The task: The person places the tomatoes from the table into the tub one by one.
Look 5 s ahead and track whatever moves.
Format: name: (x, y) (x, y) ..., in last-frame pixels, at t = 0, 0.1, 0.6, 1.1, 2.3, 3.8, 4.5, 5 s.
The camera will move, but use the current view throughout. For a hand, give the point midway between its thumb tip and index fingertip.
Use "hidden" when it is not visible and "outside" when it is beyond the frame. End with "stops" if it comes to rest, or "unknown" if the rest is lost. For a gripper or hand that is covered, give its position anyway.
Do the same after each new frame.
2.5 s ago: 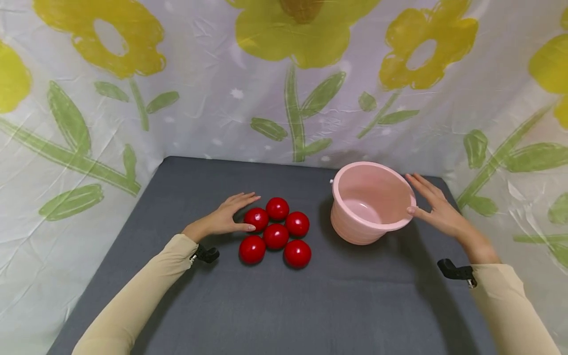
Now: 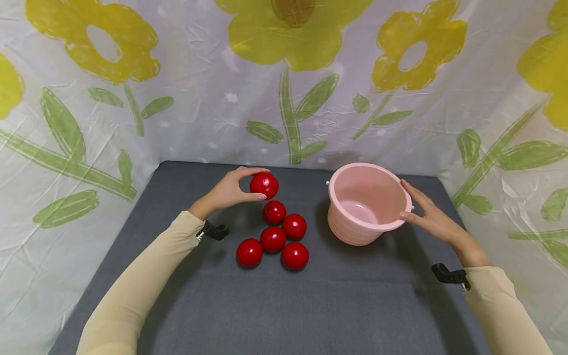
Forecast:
red tomato: (264, 185) (268, 185) (305, 171) (345, 167) (380, 187) (351, 207) stops
left hand: (262, 184) (266, 182) (304, 170) (344, 166) (380, 184) (382, 193) (355, 161) (290, 155)

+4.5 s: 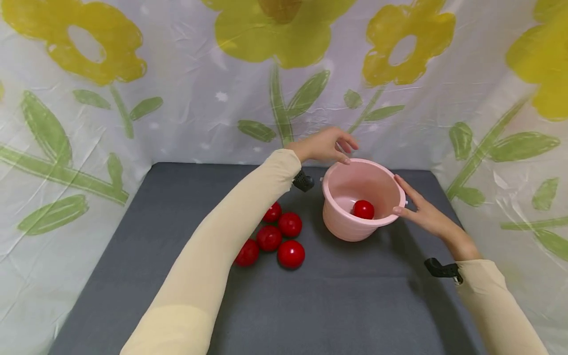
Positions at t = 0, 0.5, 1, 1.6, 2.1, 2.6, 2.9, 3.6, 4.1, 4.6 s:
red tomato: (272, 212) (272, 212) (272, 212) (272, 212) (269, 210) (268, 210) (269, 209) (271, 179) (275, 152) (296, 146)
left hand: (348, 157) (283, 153) (266, 185) (268, 202) (268, 206) (268, 207) (268, 206) (270, 174) (274, 147) (295, 141)

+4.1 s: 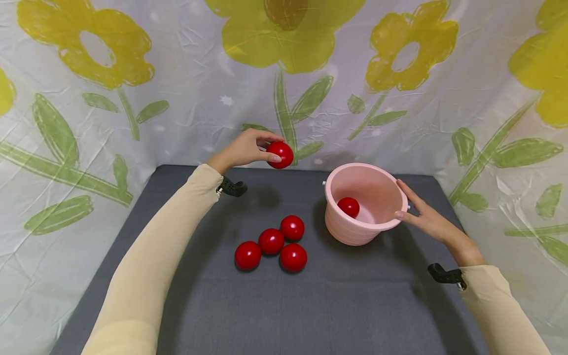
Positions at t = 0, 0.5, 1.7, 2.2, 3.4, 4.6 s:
red tomato: (280, 155) (300, 150) (369, 162) (379, 179) hidden hidden
left hand: (277, 150) (299, 145) (369, 158) (379, 175) (386, 184) (282, 171)

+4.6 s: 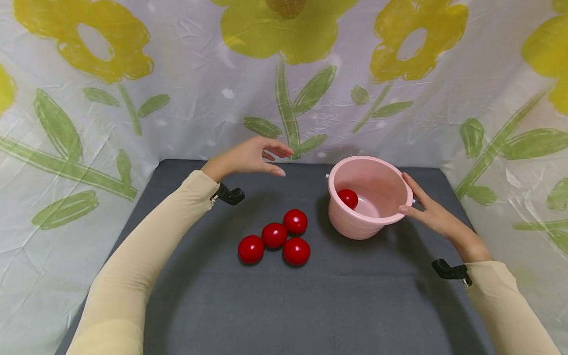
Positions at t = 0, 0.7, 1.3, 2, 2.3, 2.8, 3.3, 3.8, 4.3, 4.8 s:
red tomato: (250, 249) (250, 249) (250, 249) (248, 250) (247, 248) (243, 225) (249, 199) (268, 184) (300, 164) (333, 151)
left hand: (284, 164) (254, 216) (250, 242) (249, 247) (247, 244) (242, 221) (248, 195) (267, 180) (300, 160) (334, 145)

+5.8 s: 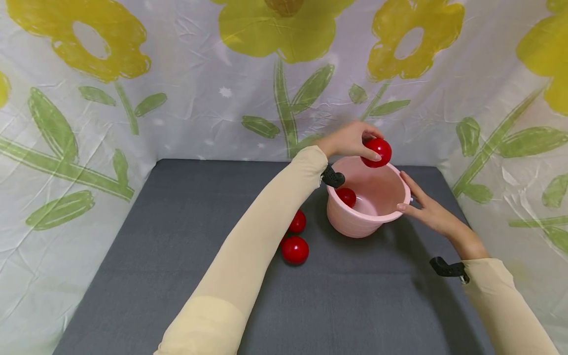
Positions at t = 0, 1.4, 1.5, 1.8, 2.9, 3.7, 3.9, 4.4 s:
red tomato: (376, 152) (366, 200) stops
left hand: (376, 149) (383, 180) (382, 180) (379, 176) (306, 151) (263, 211) (266, 219) (267, 231)

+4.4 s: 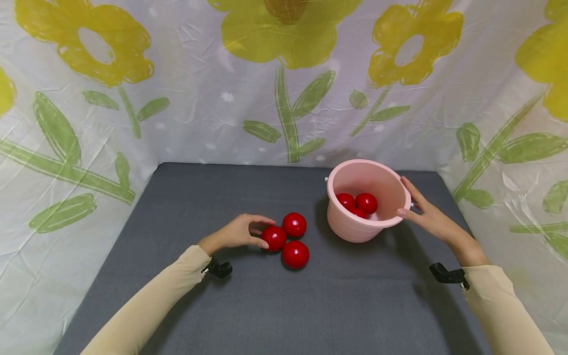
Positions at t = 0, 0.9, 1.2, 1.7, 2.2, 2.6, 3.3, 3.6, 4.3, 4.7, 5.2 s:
red tomato: (273, 239) (273, 238) (272, 234) (269, 207) (277, 190) (303, 164) (349, 152) (359, 155) (376, 167) (382, 179) (386, 189)
left hand: (267, 235) (267, 236) (266, 231) (262, 206) (270, 187) (295, 161) (343, 148) (354, 151) (370, 164) (377, 176) (382, 187)

